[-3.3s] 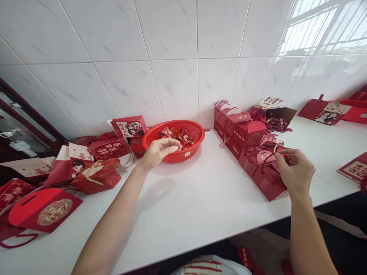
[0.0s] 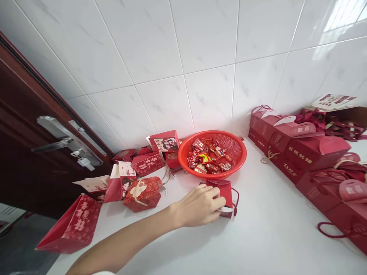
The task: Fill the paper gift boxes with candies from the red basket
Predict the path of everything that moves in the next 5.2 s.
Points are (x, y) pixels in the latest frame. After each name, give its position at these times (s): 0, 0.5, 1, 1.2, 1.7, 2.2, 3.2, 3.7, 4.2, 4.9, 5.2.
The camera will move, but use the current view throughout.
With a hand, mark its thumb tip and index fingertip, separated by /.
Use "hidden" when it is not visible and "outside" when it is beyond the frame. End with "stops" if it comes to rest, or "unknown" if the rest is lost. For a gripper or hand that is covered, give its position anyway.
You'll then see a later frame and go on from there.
red gift box with round gold emblem: (220, 197) (234, 200) (249, 207) (244, 201) (237, 198) (224, 203) (220, 203) stops
left hand: (219, 210)/(215, 210) (229, 213)/(225, 212) (251, 205)/(249, 208) (250, 221)/(248, 197) (247, 219)/(243, 186) (208, 203)/(216, 186) (201, 170)/(204, 165) (199, 163)/(203, 155) (210, 143)/(209, 142) (210, 149)/(213, 137) (195, 149)/(200, 146)

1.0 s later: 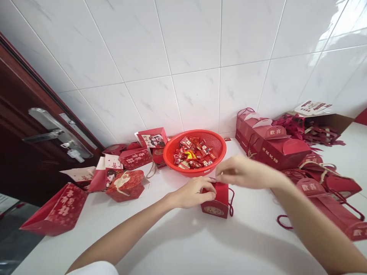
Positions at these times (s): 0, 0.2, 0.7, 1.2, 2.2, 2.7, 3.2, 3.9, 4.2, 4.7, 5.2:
red gift box with round gold emblem: (216, 200) (214, 195) (210, 193) (197, 196) stops
handful of red wrapped candies: hidden hidden hidden hidden hidden hidden hidden hidden (202, 145) (206, 140) (212, 139)
left hand: (215, 198)/(214, 200) (213, 212)/(217, 191) (211, 210)/(215, 182) (180, 196)/(191, 181) (178, 166)/(184, 162) (184, 160)/(188, 153) (194, 142)/(195, 141) (193, 147)/(198, 137) (181, 147)/(187, 145) (186, 156)/(186, 156) (209, 158)/(210, 155)

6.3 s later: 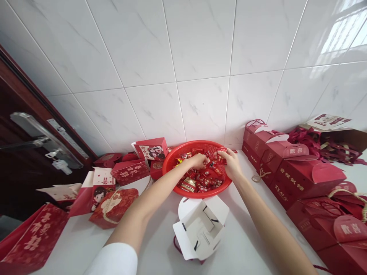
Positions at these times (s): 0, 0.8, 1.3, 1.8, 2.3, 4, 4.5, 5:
left hand: (204, 170)/(207, 168) (214, 146)/(216, 147) (204, 180)/(210, 174) (196, 165)/(202, 165) (195, 174)/(200, 172) unknown

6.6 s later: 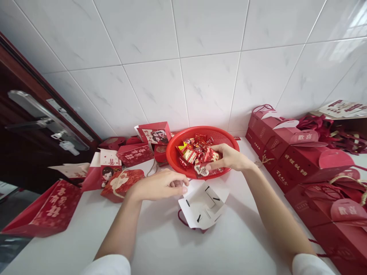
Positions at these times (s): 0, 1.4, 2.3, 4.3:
red gift box with round gold emblem: (202, 207) (206, 218) (204, 203) (206, 203)
handful of red wrapped candies: (205, 166) (204, 220) (204, 220) hidden
left hand: (189, 189)/(187, 191) (181, 222)/(191, 210) (187, 207)/(195, 189) (193, 195)/(197, 181)
right hand: (205, 169)/(206, 163) (207, 197)/(204, 194) (218, 194)/(221, 188) (211, 214)/(219, 209)

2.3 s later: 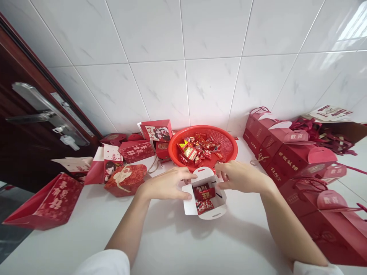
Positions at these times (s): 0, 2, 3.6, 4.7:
red gift box with round gold emblem: (205, 196) (207, 196) (209, 199) (216, 189)
left hand: (191, 197)/(198, 182) (196, 186)/(199, 175) (206, 197)/(208, 188) (218, 182)/(217, 159)
right hand: (219, 186)/(222, 180) (213, 202)/(220, 199) (215, 195)/(218, 189) (223, 174)/(230, 178)

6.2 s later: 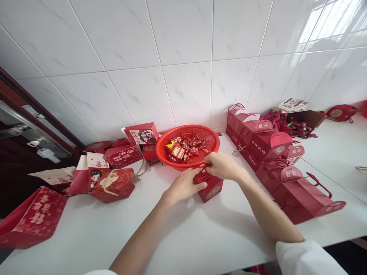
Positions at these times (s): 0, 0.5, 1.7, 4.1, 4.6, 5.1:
red gift box with round gold emblem: (209, 184) (207, 182) (209, 182) hidden (295, 157) hidden
left hand: (206, 183)/(206, 179) (203, 182)/(202, 180) (210, 187)/(209, 171) (186, 155)/(188, 152) unknown
right hand: (211, 168)/(212, 169) (206, 169)/(211, 168) (210, 159)/(210, 163) unknown

